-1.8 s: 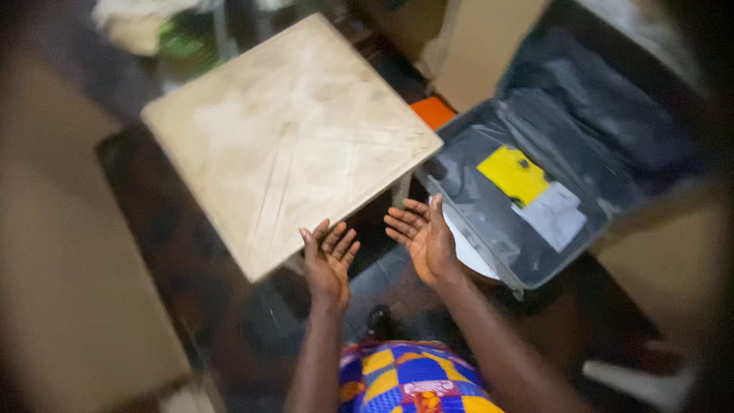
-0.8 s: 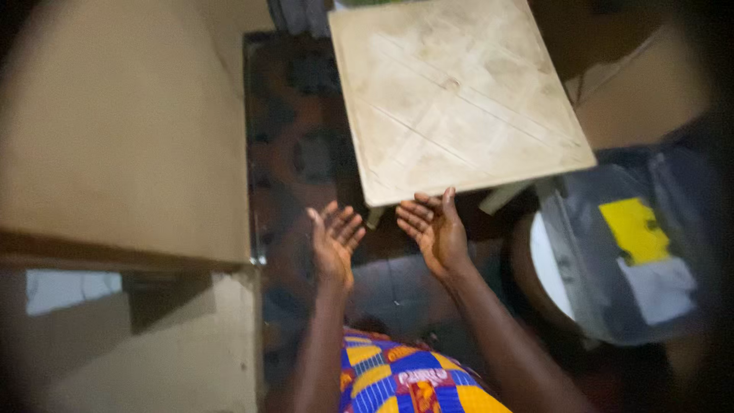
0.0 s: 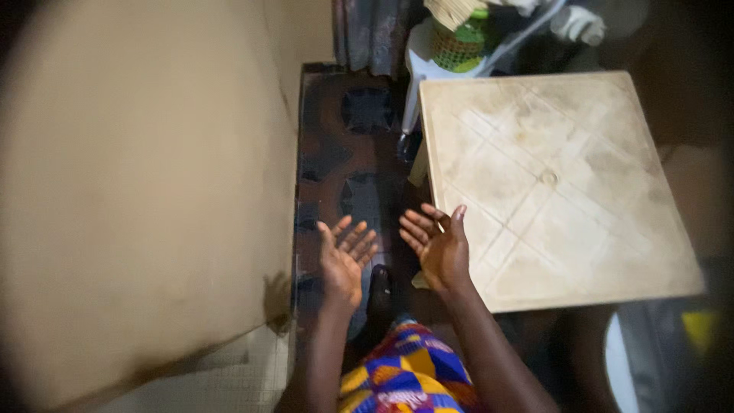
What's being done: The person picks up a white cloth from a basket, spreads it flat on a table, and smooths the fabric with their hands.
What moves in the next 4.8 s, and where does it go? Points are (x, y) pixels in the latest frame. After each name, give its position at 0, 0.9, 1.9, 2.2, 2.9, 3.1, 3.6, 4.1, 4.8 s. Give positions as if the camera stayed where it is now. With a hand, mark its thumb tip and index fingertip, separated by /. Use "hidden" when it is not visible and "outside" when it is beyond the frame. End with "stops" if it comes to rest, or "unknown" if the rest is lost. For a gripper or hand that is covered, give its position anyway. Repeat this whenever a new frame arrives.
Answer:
left hand: (321, 229)/(349, 220) outside outside outside outside outside outside outside outside
right hand: (465, 209)/(423, 207) outside/(366, 2) outside outside outside outside outside outside outside

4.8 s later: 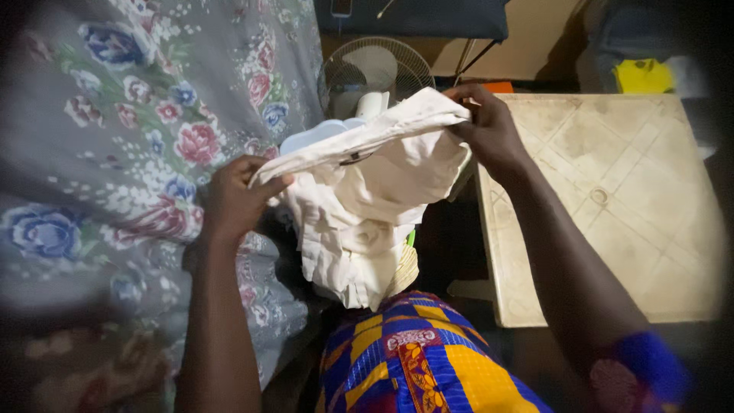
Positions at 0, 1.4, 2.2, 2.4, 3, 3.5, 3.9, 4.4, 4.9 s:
white long-sleeved shirt: (373, 172) (363, 203) (375, 173) (387, 167) (349, 145) (356, 132) (351, 179) (362, 184) (344, 194)
left hand: (288, 182)/(277, 174) (323, 157)/(311, 157) (261, 100)/(271, 102) (313, 108)/(314, 97) (387, 198)/(340, 173) (283, 170)/(299, 149) (327, 192)/(342, 173) (336, 224)/(305, 215) (307, 193)/(326, 182)
right hand: (447, 125)/(449, 102) (372, 153)/(367, 139) (481, 99)/(472, 93) (448, 123)/(448, 99) (385, 114)/(383, 109) (472, 114)/(477, 118) (363, 240)/(404, 181) (401, 179)/(387, 169) (384, 199)/(373, 181)

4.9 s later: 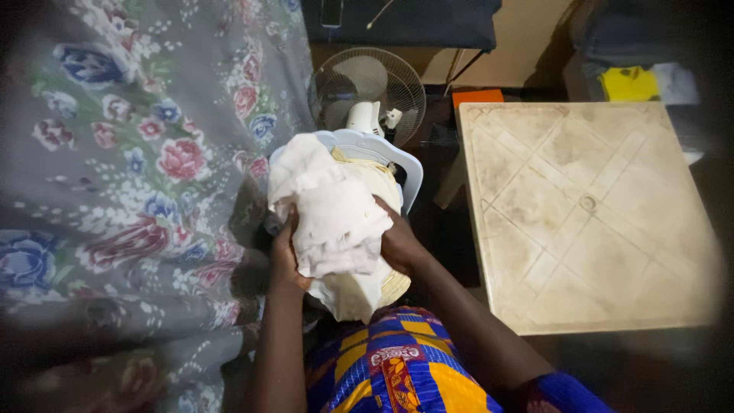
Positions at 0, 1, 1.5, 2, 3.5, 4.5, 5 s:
white long-sleeved shirt: (330, 209) (429, 203) (446, 215) (501, 257) (598, 188) (651, 201) (691, 208)
left hand: (291, 210)/(311, 199) (406, 190)/(387, 178) (423, 193)/(423, 191) (479, 233)/(490, 233) (583, 239)/(570, 229) (705, 203)/(685, 192) (682, 165)/(665, 168)
right hand: (365, 212)/(356, 195) (480, 185)/(439, 180) (502, 194)/(455, 192) (552, 264)/(539, 257) (671, 252)/(682, 238) (670, 221)/(664, 210) (722, 231)/(691, 211)

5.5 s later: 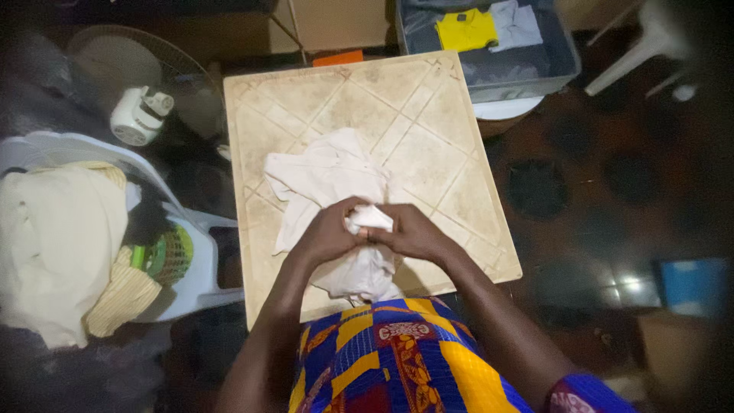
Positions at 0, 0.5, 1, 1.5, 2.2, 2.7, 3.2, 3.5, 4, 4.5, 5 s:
white long-sleeved shirt: (335, 206) (343, 206) (357, 209) (364, 187) (360, 235) (355, 215) (331, 62) (341, 128) (342, 167) (339, 177) (340, 179)
left hand: (376, 238)/(369, 205) (316, 205)/(312, 187) (281, 204)/(266, 191) (265, 175)/(261, 153) (273, 304)/(277, 300) (265, 200)/(248, 206) (185, 93)/(161, 77) (254, 221)/(238, 203) (296, 288)/(296, 279) (295, 301)/(293, 286) (298, 284)/(286, 276)
right hand: (366, 235)/(376, 230) (409, 222)/(409, 212) (467, 184)/(453, 173) (494, 112)/(484, 125) (451, 288)/(450, 281) (446, 182)/(449, 182) unknown

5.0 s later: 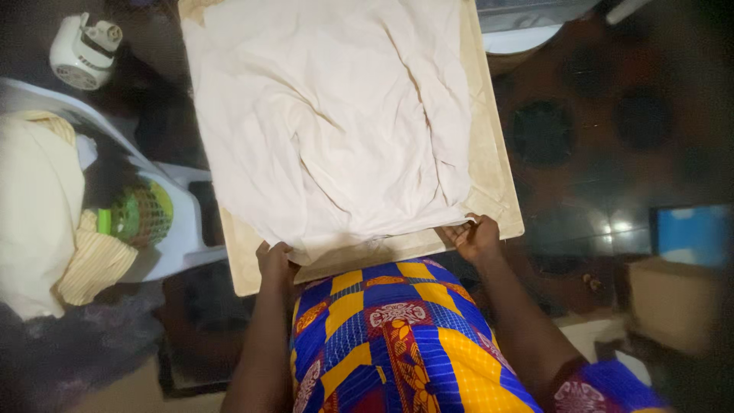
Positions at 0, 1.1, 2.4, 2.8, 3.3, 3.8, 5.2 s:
white long-sleeved shirt: (335, 126) (341, 131) (343, 115) (335, 104) (347, 106) (340, 110) (323, 3)
left hand: (290, 245)/(277, 235) (269, 213)/(285, 208) (306, 166)/(253, 134) (366, 223)/(353, 170) (359, 171)/(355, 174) (285, 138)/(283, 143) (74, 42)/outside
right hand: (470, 211)/(463, 214) (454, 201)/(440, 195) (392, 225)/(391, 180) (393, 189)/(391, 197) (380, 210)/(389, 175) (434, 167)/(434, 159) unknown

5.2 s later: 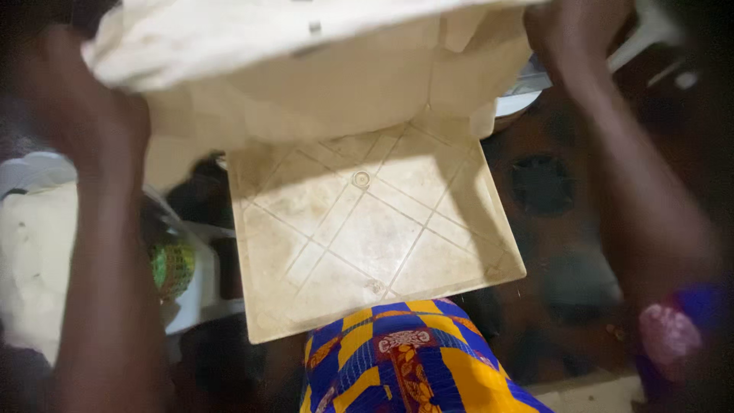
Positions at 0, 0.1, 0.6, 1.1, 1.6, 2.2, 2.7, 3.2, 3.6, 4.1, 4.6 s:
white long-sleeved shirt: (321, 63) (333, 56) (346, 159) (356, 183) (358, 187) (347, 159) stops
left hand: (117, 108)/(96, 63) (147, 156)/(122, 121) (267, 271)/(271, 259) (296, 307)/(277, 287) (291, 203)/(287, 210) (287, 143)/(266, 129) (301, 132)/(288, 119) (331, 135)/(315, 116) (333, 133)/(318, 112) (336, 133)/(320, 113) (329, 127)/(320, 106)

